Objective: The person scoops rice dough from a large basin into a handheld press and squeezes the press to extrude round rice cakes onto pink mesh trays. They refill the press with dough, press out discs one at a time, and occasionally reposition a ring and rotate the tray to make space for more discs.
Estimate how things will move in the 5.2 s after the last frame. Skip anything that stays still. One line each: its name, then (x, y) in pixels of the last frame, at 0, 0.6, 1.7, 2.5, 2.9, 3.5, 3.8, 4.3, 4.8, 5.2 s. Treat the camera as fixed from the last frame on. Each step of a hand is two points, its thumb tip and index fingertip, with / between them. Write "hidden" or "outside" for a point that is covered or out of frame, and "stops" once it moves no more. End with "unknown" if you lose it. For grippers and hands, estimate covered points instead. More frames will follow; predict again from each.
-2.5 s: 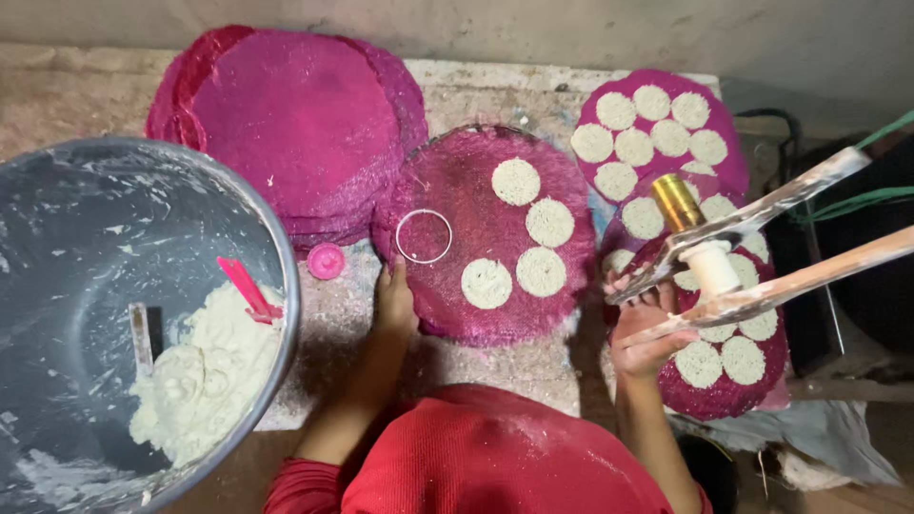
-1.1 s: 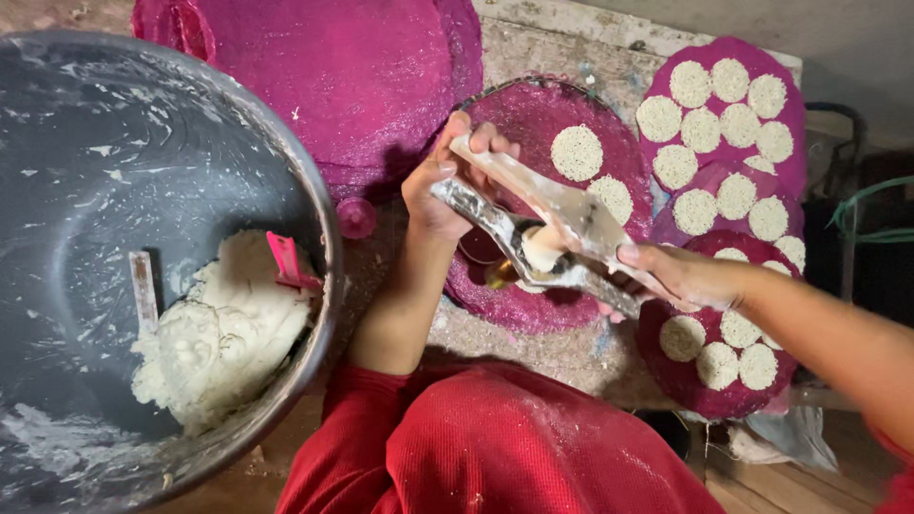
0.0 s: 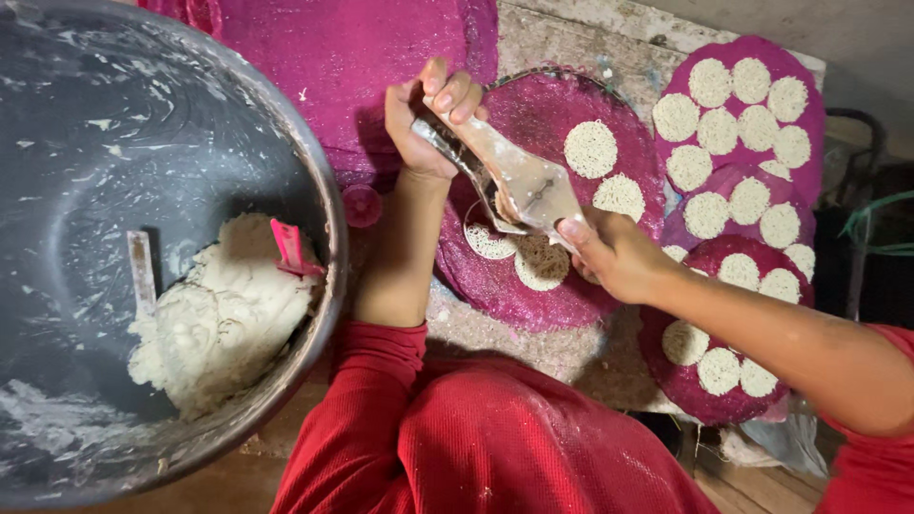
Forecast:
handheld dough press with brass barrel: (521, 193) (524, 189) (745, 280) (598, 238) (562, 183) (569, 171) (576, 189) (595, 162) (626, 151) (683, 190)
white ring mold: (488, 228) (488, 228) (526, 204) (558, 211) stops
left hand: (412, 83)/(427, 96) (424, 87)/(438, 97) (505, 233)/(519, 142) (520, 97)/(591, 106) (456, 72)/(484, 107) (477, 57)/(498, 91) (488, 85)/(509, 111) (517, 50)/(536, 73) (514, 177)/(519, 155) (551, 238)/(545, 153)
right hand: (568, 219)/(569, 248) (573, 213)/(580, 253) (757, 355)/(704, 300) (643, 263)/(615, 305) (611, 206)/(609, 241) (614, 194)/(610, 205) (627, 209)/(625, 249) (642, 183)/(640, 214) (663, 196)/(638, 218) (701, 250)/(646, 252)

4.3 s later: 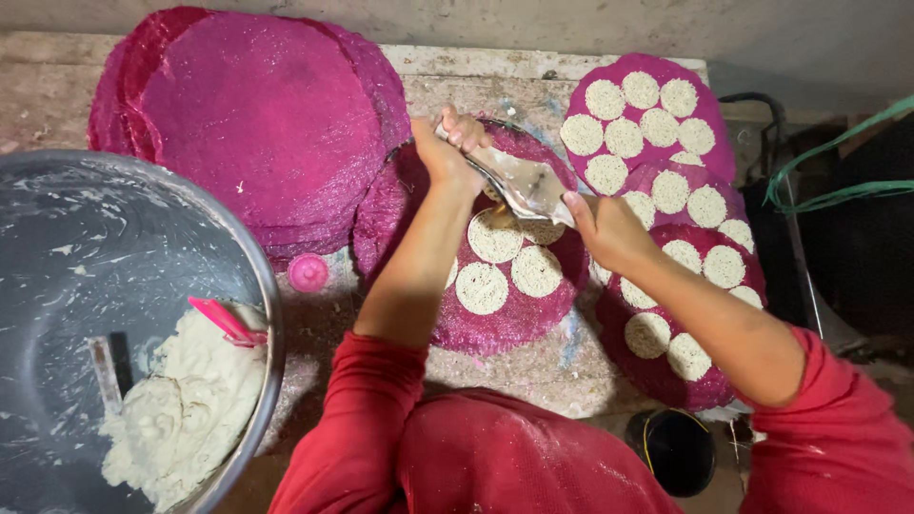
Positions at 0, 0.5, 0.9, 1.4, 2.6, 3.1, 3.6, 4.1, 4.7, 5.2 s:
handheld dough press with brass barrel: (524, 187) (552, 172) (611, 193) (640, 232) (158, 480) (8, 493) (41, 484) (16, 461) (170, 395) (98, 400)
white ring mold: (494, 236) (494, 236) (497, 235) (432, 202) (290, 349) stops
flat metal spatula: (107, 376) (107, 376) (107, 376) hidden hidden (130, 303) (143, 305) (217, 437) (128, 453) (20, 472)
left hand: (429, 110)/(449, 125) (461, 217)/(462, 197) (507, 264)/(480, 189) (469, 230)/(431, 139) outside/(183, 503) (61, 460)/(5, 469) (73, 445)/outside (68, 434)/outside (215, 392)/(175, 353) (162, 389)/(71, 368)
right hand: (570, 196)/(581, 224) (594, 204)/(582, 228) (642, 243)/(597, 257) (648, 297)/(616, 302) (191, 257)/(186, 303) (234, 322)/(233, 305) (247, 349)/(246, 346) (290, 364)/(287, 344) (187, 435)/(150, 433) (150, 398)/(126, 394)

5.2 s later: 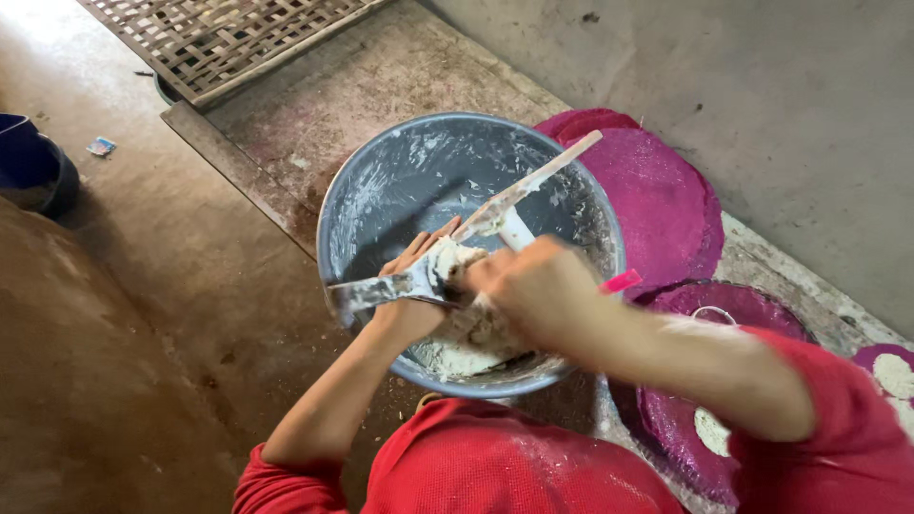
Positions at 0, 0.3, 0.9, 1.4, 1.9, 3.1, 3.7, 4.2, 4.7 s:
handheld dough press with brass barrel: (446, 261) (395, 237) (416, 214) (446, 257) (431, 265) (396, 220) (399, 214) (442, 213) (405, 246)
flat metal spatula: (484, 266) (474, 240) (470, 238) (470, 265) (466, 269) (439, 270) (484, 177) (467, 192) (478, 303)
left hand: (468, 286)/(462, 235) (427, 249)/(417, 221) (430, 228)/(418, 189) (461, 271)/(449, 217) (446, 281)/(439, 236) (407, 237)/(392, 200) (411, 267)/(408, 227) (466, 258)/(462, 215) (432, 292)/(434, 270)
right hand: (498, 285)/(491, 272) (568, 274)/(549, 246) (499, 276)/(494, 250) (495, 282)/(493, 273) (560, 266)/(546, 260) (488, 290)/(475, 271) (516, 209)/(505, 192) (485, 231)/(483, 238) (491, 283)/(504, 220)

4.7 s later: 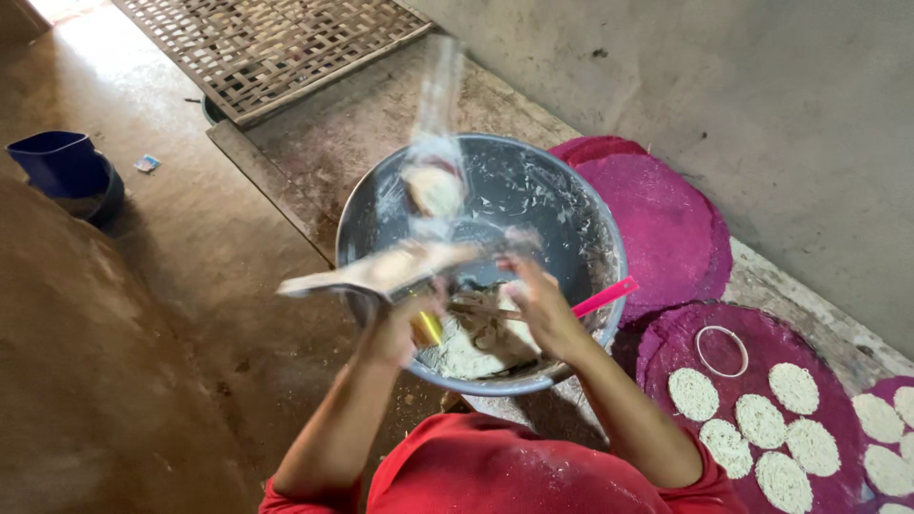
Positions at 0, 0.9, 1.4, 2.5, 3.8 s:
handheld dough press with brass barrel: (417, 254) (614, 440) outside outside (729, 413)
white ring mold: (721, 351) (721, 351) (721, 351) (694, 389) (681, 400)
round pink mesh tray: (750, 407) (750, 407) (691, 401) (728, 395) (728, 395)
flat metal spatula: (483, 310) (457, 301) stops
left hand: (440, 299)/(444, 279) (614, 479)/(627, 461) (654, 307)/(647, 277) (648, 417)/(679, 351) (689, 303)/(698, 309)
right hand: (496, 291)/(511, 233) outside/(710, 442) outside outside (780, 461)/outside

